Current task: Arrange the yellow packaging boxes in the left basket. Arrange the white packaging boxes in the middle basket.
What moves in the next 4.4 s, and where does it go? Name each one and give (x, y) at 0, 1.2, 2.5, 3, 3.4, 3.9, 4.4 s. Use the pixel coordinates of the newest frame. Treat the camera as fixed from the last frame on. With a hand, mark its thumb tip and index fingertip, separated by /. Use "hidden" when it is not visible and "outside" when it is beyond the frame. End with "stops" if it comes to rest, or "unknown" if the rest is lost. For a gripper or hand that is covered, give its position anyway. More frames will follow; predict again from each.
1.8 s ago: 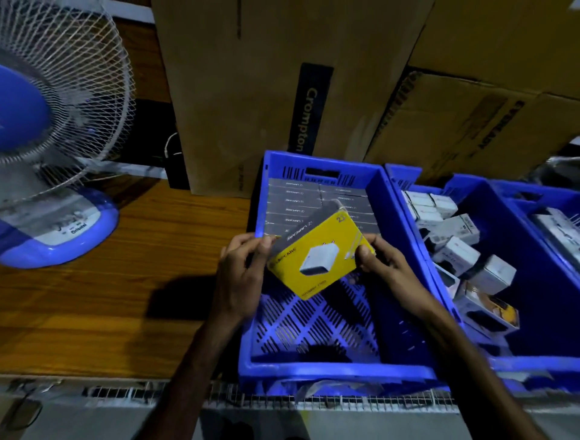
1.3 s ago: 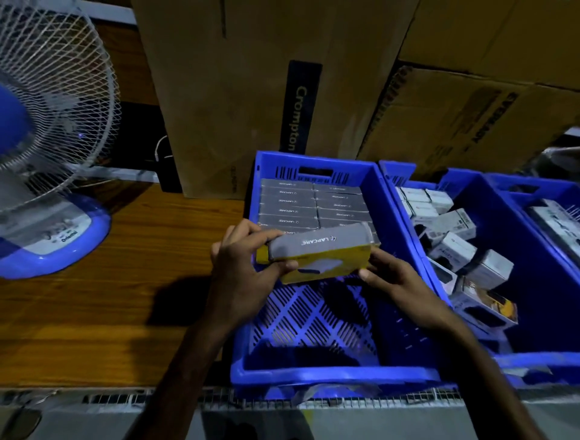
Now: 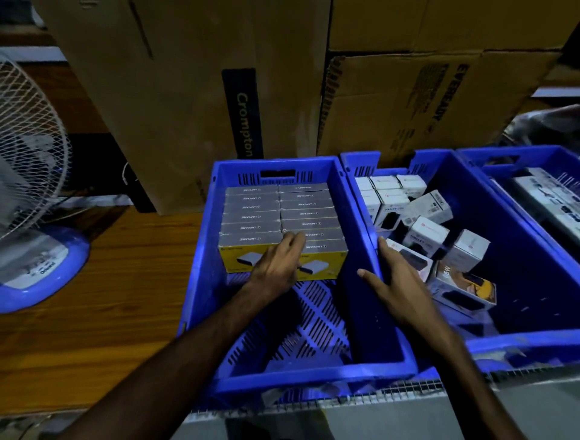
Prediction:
left hand: (296, 264)/(301, 245) (322, 301)/(308, 283) (326, 287)/(334, 274) (338, 294)/(333, 290) (395, 258)/(392, 261) (438, 231)/(436, 234) (425, 227)/(424, 230)
right hand: (362, 269)/(381, 236) (373, 278)/(377, 250) (376, 288)/(375, 263) (383, 285)/(379, 263) (443, 282)/(440, 265) (489, 233)/(486, 220) (454, 211)/(434, 184)

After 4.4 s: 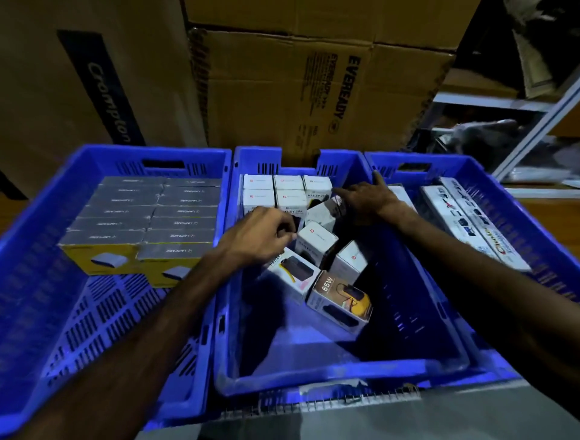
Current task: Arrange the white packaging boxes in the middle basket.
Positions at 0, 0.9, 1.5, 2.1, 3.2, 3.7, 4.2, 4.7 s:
small white Halley box: (322, 214) (316, 214) (336, 189) (311, 189) (320, 208) (316, 200) (317, 203) (312, 203)
left hand: (293, 233)/(295, 237) (296, 233)/(294, 234) (296, 224)/(297, 197) (301, 219)/(290, 200) (276, 195)/(270, 183) (277, 198)/(271, 185) (277, 200)/(271, 185) (275, 203)/(272, 187)
right hand: (350, 217)/(336, 187) (333, 215)/(335, 214) (334, 176)/(350, 177) (350, 153)/(326, 183) (325, 229)/(333, 217) (306, 221)/(313, 206) (323, 224)/(320, 215) (310, 252)/(314, 219)

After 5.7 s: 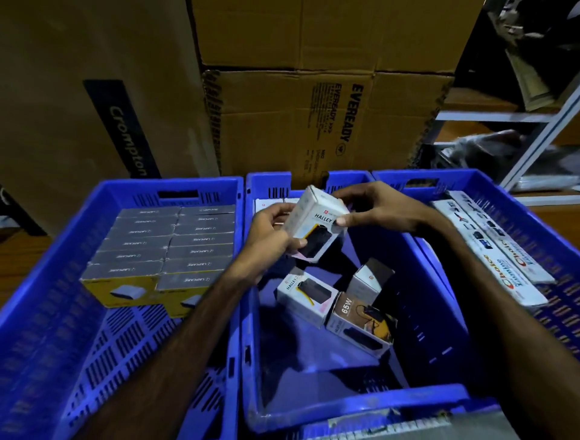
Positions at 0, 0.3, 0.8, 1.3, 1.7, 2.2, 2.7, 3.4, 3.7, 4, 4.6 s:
small white Halley box: (314, 223) (287, 233) (273, 249) (271, 255) (278, 254) stops
small white Halley box: (307, 296) (307, 296) (307, 296) (307, 296) (300, 293) (323, 246) (331, 224) (338, 249) (312, 247) (303, 252) (308, 253)
left hand: (305, 244)/(301, 212) (264, 200)/(260, 191) (253, 205)/(254, 203) (254, 208)/(257, 205) (261, 209)/(264, 207) (289, 201)/(285, 210) (321, 228)/(304, 196) (315, 245)/(302, 200) (269, 225)/(265, 200) (269, 226)/(268, 203) (303, 237)/(307, 229)
right hand: (335, 220)/(328, 202) (307, 236)/(305, 213) (278, 253)/(284, 225) (288, 257)/(292, 245) (303, 324)/(313, 273) (320, 267)/(344, 230) (329, 259)/(364, 205) (344, 249)/(348, 219) (326, 255)/(326, 226) (315, 255)/(318, 231) (370, 252)/(364, 237)

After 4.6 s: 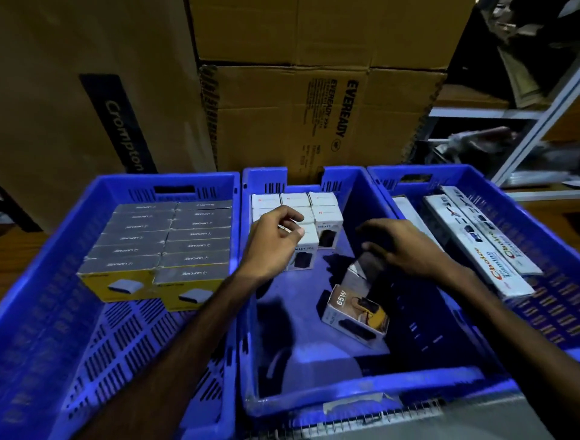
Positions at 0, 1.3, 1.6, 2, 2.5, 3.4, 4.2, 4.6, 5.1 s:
small white Halley box: (364, 273) (375, 270) (367, 274) (360, 236) (332, 238) stops
small white Halley box with brown 65W side: (356, 315) (356, 315) (356, 315) (356, 315) (356, 315) (356, 315) (341, 263) (345, 231) (289, 259)
left hand: (299, 230)/(302, 222) (353, 253)/(363, 236) (354, 254)/(361, 238) (336, 222)/(331, 198) (293, 204)/(297, 197) (289, 199)/(293, 194) (321, 205)/(319, 204) (335, 214)/(331, 199) (285, 264)/(278, 231)
right hand: (364, 244)/(359, 230) (395, 253)/(395, 229) (376, 257)/(373, 239) (367, 240)/(372, 219) (347, 236)/(347, 220) (340, 223)/(358, 215) (353, 280)/(355, 259) (350, 254)/(351, 231) (395, 254)/(394, 237)

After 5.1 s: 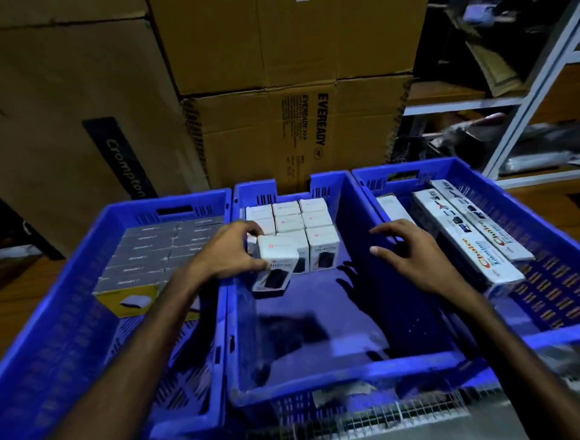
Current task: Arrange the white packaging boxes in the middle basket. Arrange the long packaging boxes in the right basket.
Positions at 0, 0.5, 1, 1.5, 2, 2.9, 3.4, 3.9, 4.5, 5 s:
small white Halley box with brown 65W side: (275, 264) (266, 270) (271, 275) (264, 267) (265, 274) stops
long Choice extension socket box: (466, 239) (466, 239) (466, 239) (466, 239) (466, 239) (466, 239) (481, 229) (467, 225) (504, 213) (528, 212)
left hand: (270, 269)/(264, 240) (254, 270)/(249, 241) (253, 268)/(250, 246) (295, 294)/(292, 291) (308, 286)/(305, 285) (464, 242)/(463, 240) (540, 266)/(475, 221) (485, 256)/(441, 221) (501, 237)/(457, 220) (500, 236)/(450, 211)
right hand: (372, 251)/(370, 235) (386, 270)/(385, 261) (386, 270)/(385, 262) (388, 269)/(384, 261) (393, 267)/(387, 260) (532, 250)/(528, 251) (559, 230)/(558, 228) (568, 224)/(562, 220) (556, 235)/(546, 216) (556, 236)/(544, 217)

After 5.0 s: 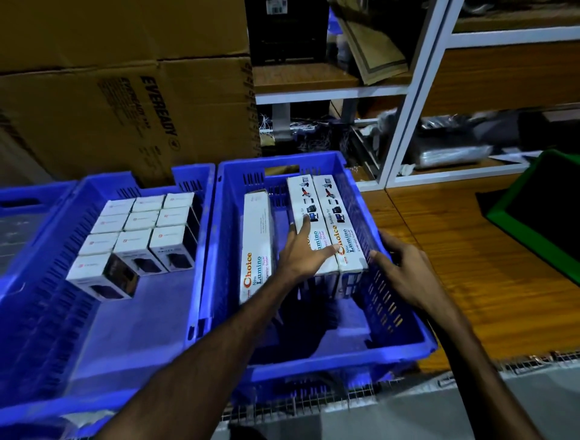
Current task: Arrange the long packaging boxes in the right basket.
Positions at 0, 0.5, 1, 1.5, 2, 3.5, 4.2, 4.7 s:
long Choice extension socket box: (312, 228) (307, 239) (258, 247) stops
long Choice extension socket box: (257, 246) (257, 246) (256, 248) (251, 237) (233, 235) (277, 236) (284, 234) (283, 235)
left hand: (340, 244)/(305, 213) (317, 251)/(304, 223) (278, 261)/(250, 229) (266, 260)/(224, 218) (209, 263)/(228, 243) (275, 224)/(286, 233) (281, 221)/(282, 222) (282, 212)/(282, 218)
right hand: (375, 249)/(376, 227) (373, 257)/(370, 236) (340, 288)/(335, 273) (315, 278)/(311, 263) (279, 244)/(270, 230) (359, 233)/(363, 213) (359, 235)/(366, 205) (359, 233)/(363, 209)

